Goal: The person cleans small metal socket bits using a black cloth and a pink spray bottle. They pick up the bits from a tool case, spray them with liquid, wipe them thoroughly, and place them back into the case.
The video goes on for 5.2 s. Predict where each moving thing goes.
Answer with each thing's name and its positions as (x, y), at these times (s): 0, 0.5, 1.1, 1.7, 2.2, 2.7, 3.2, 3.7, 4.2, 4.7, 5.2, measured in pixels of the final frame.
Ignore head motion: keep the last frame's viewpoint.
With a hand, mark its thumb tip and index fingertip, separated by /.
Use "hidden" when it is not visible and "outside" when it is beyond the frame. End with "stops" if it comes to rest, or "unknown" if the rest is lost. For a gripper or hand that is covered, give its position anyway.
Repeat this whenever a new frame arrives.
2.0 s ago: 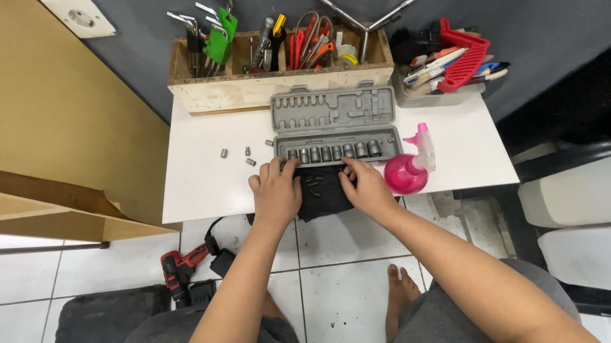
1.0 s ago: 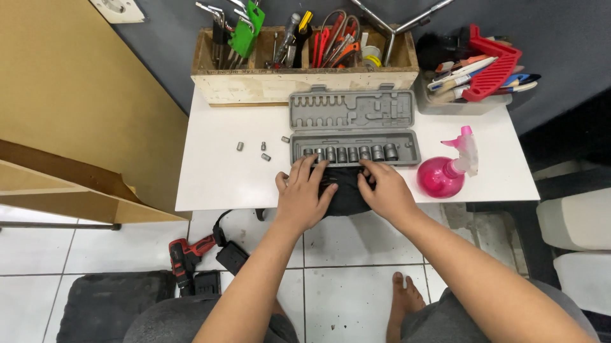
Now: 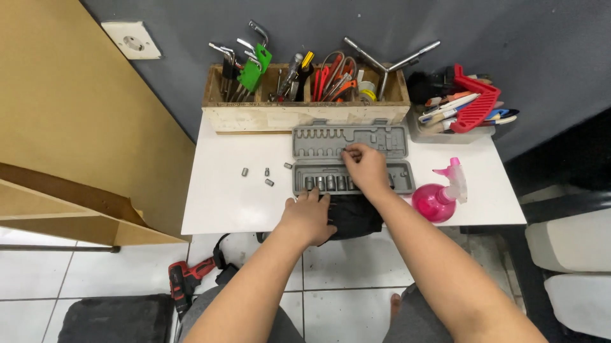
black cloth: (351, 216) (350, 219) (350, 217) (349, 216) (350, 215) (349, 215) (344, 217) (334, 225) (339, 223) (344, 218) (344, 219)
dark screwdriver bit: (346, 151) (344, 136) (341, 140) stops
dark screwdriver bit: hidden hidden hidden hidden hidden hidden hidden (329, 206) (333, 184) (335, 142) (334, 143)
left hand: (333, 229)/(326, 196) (332, 222)/(326, 194) (331, 225)/(327, 193) (327, 224)/(326, 192) (327, 226)/(326, 192) (326, 226)/(326, 191) (317, 209)/(324, 192) (316, 208)/(320, 204) (321, 203)/(320, 200) stops
right hand: (347, 152)/(348, 149) (344, 139)/(346, 138) (342, 143)/(342, 140) (346, 147)/(341, 142) (346, 144)/(341, 130) (343, 147)/(340, 141) (335, 161)/(333, 148) (335, 207)/(330, 202) (335, 189)/(334, 184) (337, 141)/(337, 139) (336, 146)/(335, 142)

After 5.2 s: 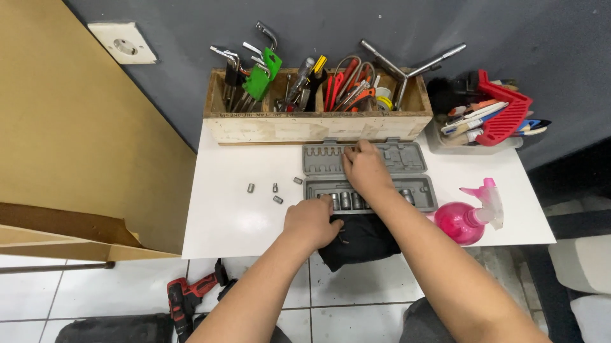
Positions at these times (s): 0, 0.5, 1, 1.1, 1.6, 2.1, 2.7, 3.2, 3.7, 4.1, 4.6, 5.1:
black cloth: (360, 239) (362, 238) (349, 245) (346, 246) (345, 247) (360, 239) (360, 239) (359, 238) (361, 238) (346, 247) (346, 247) (359, 239)
dark screwdriver bit: hidden hidden hidden (336, 226) (337, 226) (345, 167) (336, 150) stops
dark screwdriver bit: hidden hidden hidden hidden hidden hidden hidden hidden hidden hidden (337, 225) (338, 151)
left hand: (337, 223)/(327, 211) (335, 223)/(329, 216) (325, 234)/(326, 219) (325, 234)/(327, 220) (327, 232)/(329, 217) (332, 225)/(331, 221) (331, 223)/(329, 220) (331, 223)/(329, 219) (321, 230)/(327, 217) (324, 235)/(330, 223) (324, 231)/(329, 222) (324, 222)/(325, 221)
right hand: (348, 155)/(346, 150) (350, 158)/(348, 149) (344, 228)/(338, 220) (344, 228)/(338, 220) (344, 231)/(337, 220) (346, 170)/(346, 168) (339, 154)/(336, 151) (339, 152)/(336, 151) (352, 179)/(347, 172) (345, 243)/(342, 231) (342, 227)/(340, 224) (340, 151)/(339, 149)

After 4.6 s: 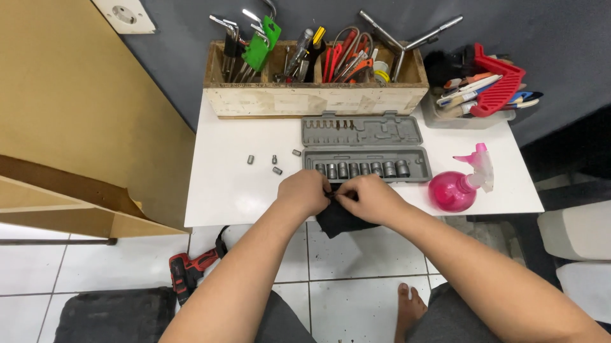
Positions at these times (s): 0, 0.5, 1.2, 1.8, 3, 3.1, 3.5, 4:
black cloth: (343, 215) (356, 208) (354, 209) (355, 208) (356, 207) (355, 207) (357, 208) (344, 217)
dark screwdriver bit: (334, 194) (336, 126) (329, 125) stops
right hand: (339, 197)/(337, 194) (337, 126)/(337, 124) (328, 129)/(328, 126) (330, 127)/(331, 121) (338, 127)/(336, 122) (338, 126)/(336, 122) (338, 149)/(335, 142) (341, 205)/(337, 201)

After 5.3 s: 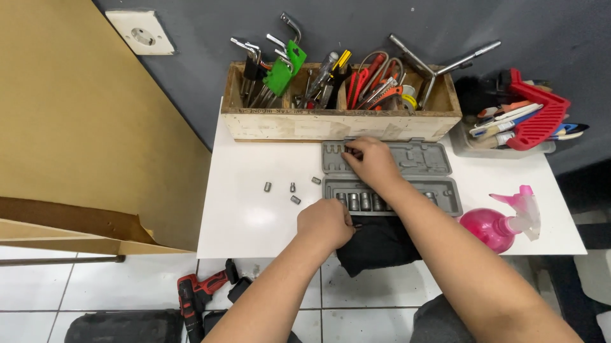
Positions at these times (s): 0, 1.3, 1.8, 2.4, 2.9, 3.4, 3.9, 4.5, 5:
black cloth: (375, 243) (377, 246) (365, 252) (379, 248) (377, 244) (377, 243) (376, 243) (379, 243) (373, 251)
dark screwdriver bit: hidden hidden (351, 225) (354, 212) (338, 149) stops
right hand: (346, 152)/(347, 145) (354, 198)/(351, 189) (360, 235)/(357, 231) (355, 220)/(359, 214) (340, 150)/(339, 147) (338, 153)/(338, 142) (338, 152)/(336, 148) (341, 170)/(335, 159) (358, 229)/(352, 217)

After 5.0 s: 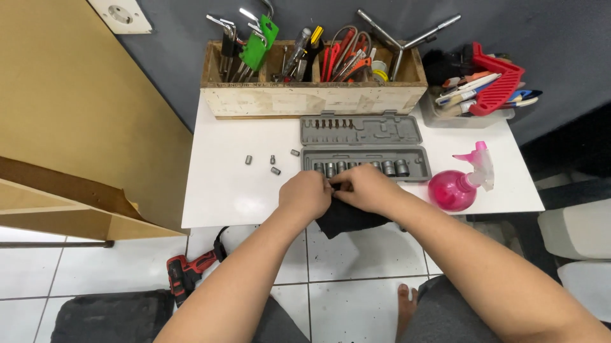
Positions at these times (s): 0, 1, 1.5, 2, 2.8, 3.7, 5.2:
dark screwdriver bit: (332, 188) (310, 125) stops
left hand: (325, 186)/(322, 190) (319, 178)/(311, 171) (320, 178)/(312, 170) (321, 178)/(313, 170) (322, 179)/(314, 172) (322, 179)/(313, 172) (282, 185)/(282, 175)
right hand: (336, 193)/(330, 183) (313, 127)/(309, 122) (313, 128)/(308, 122) (316, 126)/(309, 122) (314, 128)/(309, 124) (307, 130)/(310, 123) (308, 157)/(305, 148)

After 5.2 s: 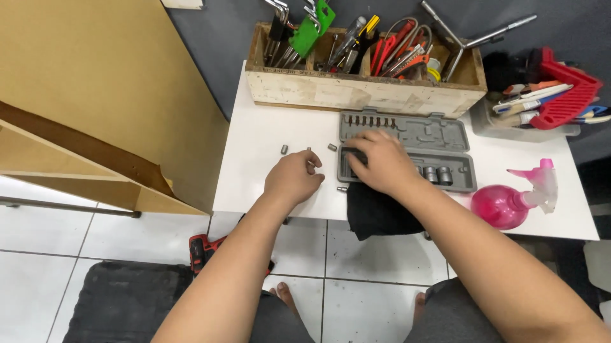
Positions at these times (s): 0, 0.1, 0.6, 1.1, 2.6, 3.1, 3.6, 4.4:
pink spray bottle: (506, 203) (506, 203) (506, 203) (506, 203) (461, 220) (439, 228) stops
black cloth: (380, 212) (380, 212) (377, 217) (380, 221) (393, 216) stops
small silver socket: (284, 149) (284, 149) (284, 149) (284, 149) (284, 149) (284, 149) (284, 149) (363, 201)
small silver socket adapter: (308, 150) (308, 150) (308, 150) (308, 150) (308, 150) (340, 165) (371, 199) (371, 199)
small silver socket: (342, 189) (342, 189) (351, 193) (377, 204) stops
left hand: (318, 179)/(318, 168) (325, 186)/(325, 176) (346, 198)/(342, 191) (367, 205)/(367, 197) (353, 176)/(353, 169) (348, 162)/(348, 153) (344, 172)/(344, 165) (361, 204)/(364, 195)
right hand: (349, 154)/(345, 143) (351, 173)/(351, 169) (368, 207)/(362, 191) (380, 205)/(376, 195) (444, 210)/(449, 193) (420, 220)/(421, 203) (414, 222)/(414, 202) (419, 222)/(416, 201)

